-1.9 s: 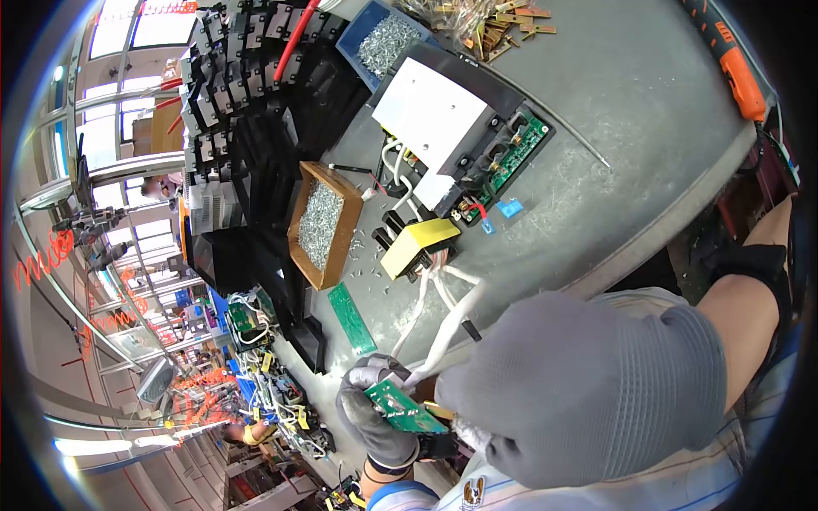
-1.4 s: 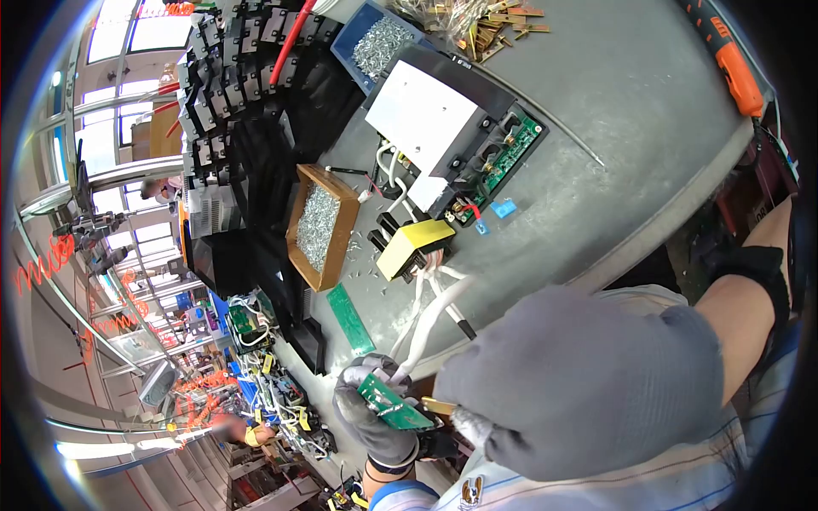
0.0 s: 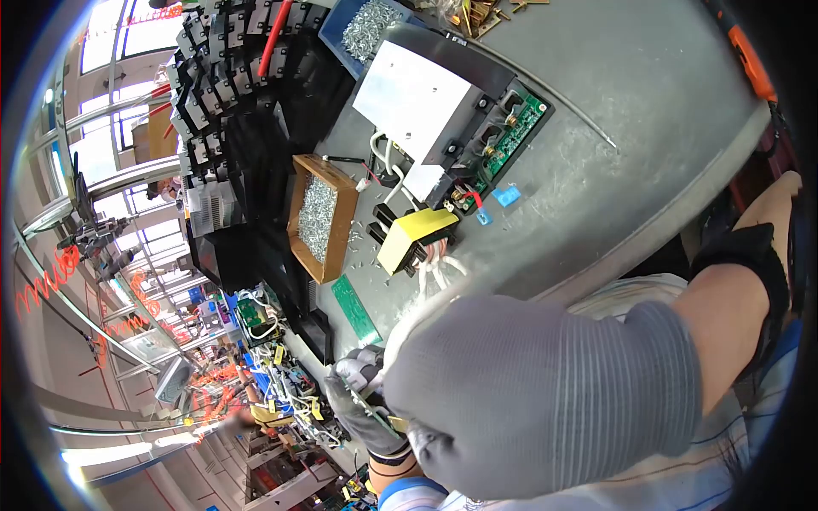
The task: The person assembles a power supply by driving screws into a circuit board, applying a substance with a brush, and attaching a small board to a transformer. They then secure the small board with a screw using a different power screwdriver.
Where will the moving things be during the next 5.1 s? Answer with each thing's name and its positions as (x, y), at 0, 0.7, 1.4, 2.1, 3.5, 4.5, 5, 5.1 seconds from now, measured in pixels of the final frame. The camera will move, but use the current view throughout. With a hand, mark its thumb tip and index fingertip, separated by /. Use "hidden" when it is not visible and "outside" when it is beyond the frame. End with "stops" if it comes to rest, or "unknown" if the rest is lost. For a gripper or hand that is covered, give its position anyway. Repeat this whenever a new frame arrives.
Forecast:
small green circuit board with terminals: (373, 411) (399, 404) (419, 375) (438, 361) (367, 338) (391, 327) (398, 335) (402, 334)
flat brass strip: (399, 424) (433, 408) (468, 390) (484, 389) hidden (423, 347) (415, 406) (416, 405)
left hand: (323, 374)/(363, 378) (334, 381)/(382, 372) (335, 367)/(376, 355) (363, 366)/(360, 343) (331, 344)/(327, 313) (307, 331)/(344, 320) (320, 334)/(343, 313) (324, 334)/(346, 312)
right hand: (429, 433)/(439, 415) (451, 422)/(440, 400) (492, 399)/(493, 375) (495, 390)/(488, 365) (390, 360)/(413, 323) (441, 370)/(446, 348) (415, 418)/(445, 378) (414, 415)/(448, 370)

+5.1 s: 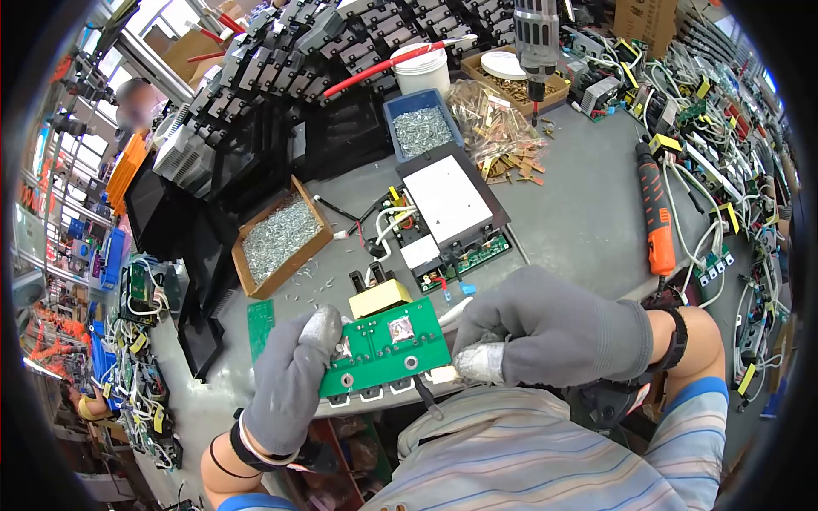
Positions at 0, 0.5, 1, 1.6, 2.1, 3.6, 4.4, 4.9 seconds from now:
small green circuit board with terminals: (386, 349) (393, 358) (401, 366) (391, 351) (391, 349) (398, 362) stops
flat brass strip: (444, 374) (455, 371) (465, 368) (477, 373) hidden hidden hidden hidden
left hand: (325, 324)/(330, 320) (326, 334)/(336, 333) (341, 349)/(342, 336) (325, 334)/(333, 325) (332, 337)/(330, 320) (334, 346)/(341, 336) (336, 345)/(341, 337) (340, 349)/(342, 334)
right hand: (464, 366)/(462, 356) (456, 363)/(450, 355) (467, 361)/(462, 366) (506, 370)/(504, 372) (464, 400)/(464, 401) (461, 376)/(466, 348) (470, 366)/(456, 353) (484, 382)/(460, 354)

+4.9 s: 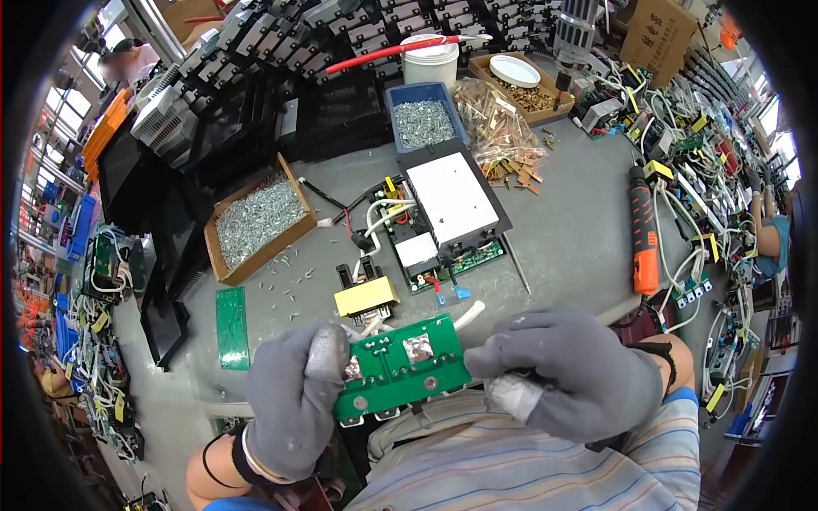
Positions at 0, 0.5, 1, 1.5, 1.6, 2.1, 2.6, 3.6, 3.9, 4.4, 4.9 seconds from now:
small green circuit board with terminals: (403, 368) (382, 370) (400, 351) (395, 352) (392, 356) (407, 347) (415, 342) (424, 308) (419, 300) (420, 298) (408, 298)
thin metal rod: (516, 261) (516, 261) (560, 260) (579, 445) (547, 469) (427, 428) (466, 408) (585, 175) (582, 175) stops
left hand: (333, 354)/(334, 336) (308, 341)/(312, 336) (337, 323)/(340, 319) (339, 324)/(341, 323) (341, 330)/(341, 322) (374, 349)/(360, 328) (371, 341)/(360, 325) (366, 272)/(364, 272) (355, 278)/(354, 260) (358, 278)/(356, 256) (348, 287)/(345, 264)
right hand: (499, 395)/(474, 366) (543, 158)/(545, 163) (549, 263)/(556, 262) (539, 450)/(510, 408) (514, 450)/(482, 417) (474, 424)/(454, 409) (485, 408)/(460, 403) (573, 161)/(583, 169) (548, 146)/(547, 142) (507, 274)/(501, 251) (478, 339)/(451, 321)

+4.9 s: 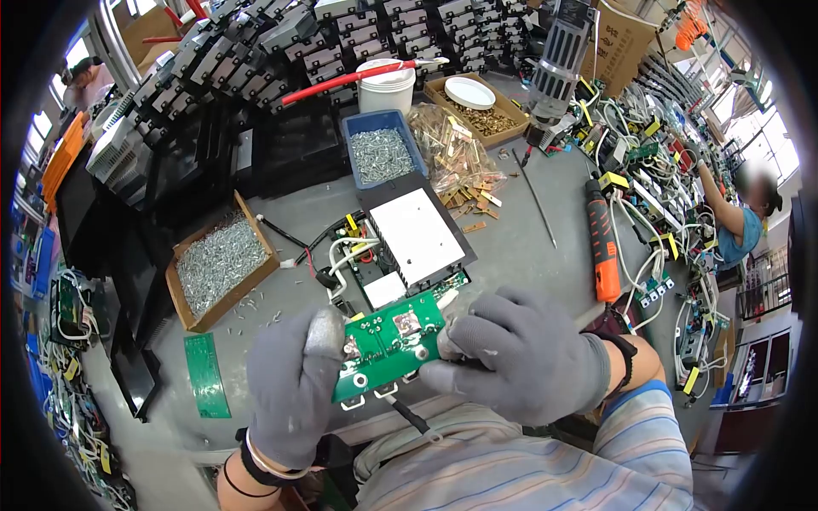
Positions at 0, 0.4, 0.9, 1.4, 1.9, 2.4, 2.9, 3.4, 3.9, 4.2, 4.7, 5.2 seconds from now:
small green circuit board with terminals: (390, 347) (385, 353) (383, 355) (373, 340) (390, 345) (384, 352) (393, 353) (399, 355) (387, 359) (378, 372) (397, 381) (417, 379)
small brass screw: hidden hidden hidden hidden (423, 352) (406, 360) (421, 359) (430, 359) (435, 370) (437, 376) (441, 385) (458, 380)
left hand: (328, 340)/(321, 316) (330, 341)/(326, 326) (328, 344)/(321, 318) (313, 321)/(321, 314) (328, 331)/(321, 321) (319, 336)/(316, 324) (323, 336)/(320, 323) (337, 345)/(332, 328) (347, 361)/(332, 333) (347, 362)/(333, 340) (361, 439)/(357, 336) (395, 446)/(377, 353)
right hand: (462, 378)/(436, 367) (443, 368)/(430, 338) (431, 376)/(410, 368) (488, 352)/(456, 325) (533, 176)/(531, 173) (520, 213)/(517, 207) (506, 209)/(506, 203) (403, 417)/(393, 409) (390, 414)/(370, 401) (398, 405)/(399, 384) (444, 391)/(433, 323) (484, 349)/(471, 279)

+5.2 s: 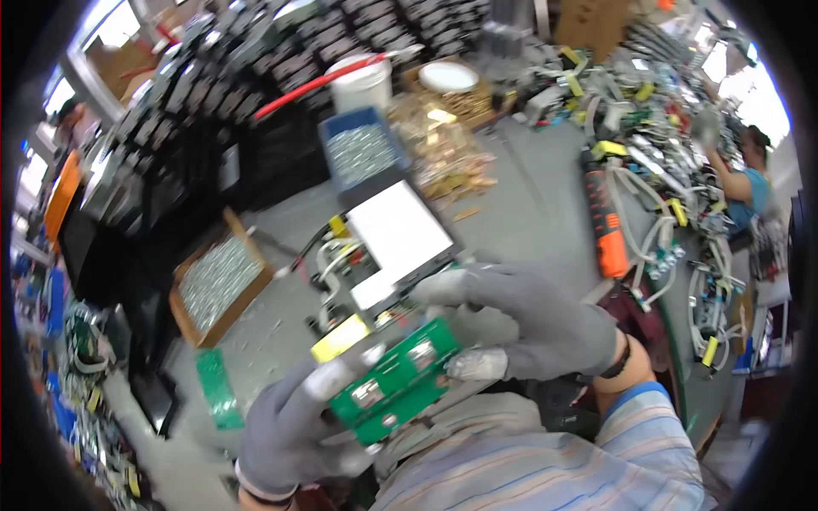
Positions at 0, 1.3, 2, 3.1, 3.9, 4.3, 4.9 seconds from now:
small green circuit board with terminals: (396, 381) (391, 384) (391, 391) (395, 365) (376, 373) (378, 382) (434, 403)
thin metal rod: hidden (535, 474) (551, 416) (548, 217) (547, 193) stops
small brass screw: (442, 379) (415, 392) (412, 402) (450, 366) hidden hidden (468, 401)
left hand: (383, 449)/(357, 357) (388, 457)/(358, 356) (381, 453)/(360, 359) (404, 443)/(349, 337) (386, 448)/(350, 335) (377, 437)/(349, 345) (290, 361)/(292, 321)
right hand: (465, 346)/(446, 272) (472, 492)/(473, 472) (466, 438)/(440, 407) (532, 183)/(539, 182) (415, 400)/(393, 386) (391, 428)/(367, 407) (439, 361)/(431, 356)

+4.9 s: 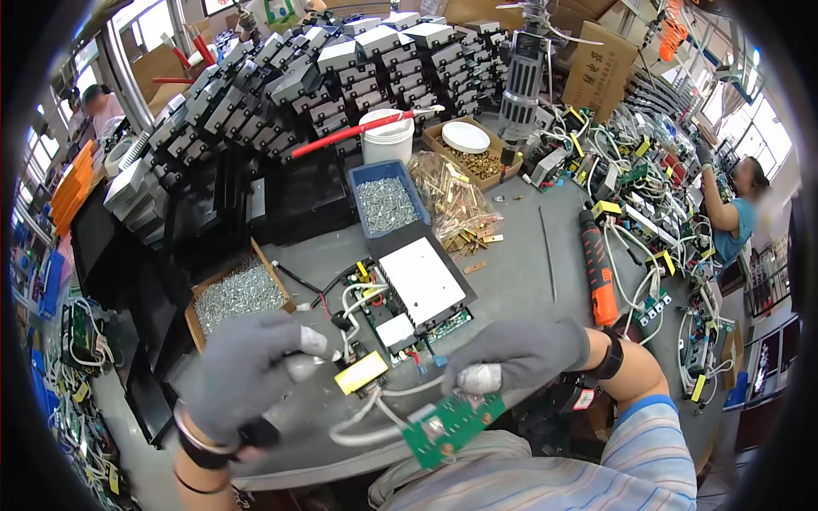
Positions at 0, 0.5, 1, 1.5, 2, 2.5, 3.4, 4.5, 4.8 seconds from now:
small green circuit board with terminals: (452, 424) (415, 320) (446, 245) (449, 258) (456, 264) (450, 244) (451, 259) stops
silver pneumatic screwdriver: (523, 87) (523, 87) (523, 87) (523, 87) (523, 87) (523, 87) (523, 87) (506, 134) (480, 139)
small brass screw: (486, 418) (450, 345) (450, 265) (448, 275) (457, 271) (467, 267) (451, 282) stops
small brass screw: (447, 450) (398, 320) (416, 278) (430, 247) hidden hidden (432, 249) stops
left hand: (325, 385)/(332, 350) (338, 305)/(345, 281) (419, 207)/(421, 198) (387, 249)/(382, 237) (442, 310)/(421, 220) (456, 304)/(409, 216) (460, 308)/(409, 223) (453, 304)/(406, 226) (454, 304)/(404, 226)
right hand: (460, 388)/(450, 386) (475, 338)/(447, 329) (466, 286)/(464, 278) (462, 291)/(465, 281) (462, 287)/(465, 280) (508, 130)/(561, 99) (448, 254)/(463, 262) (525, 138)/(485, 78) (495, 145)/(461, 85)

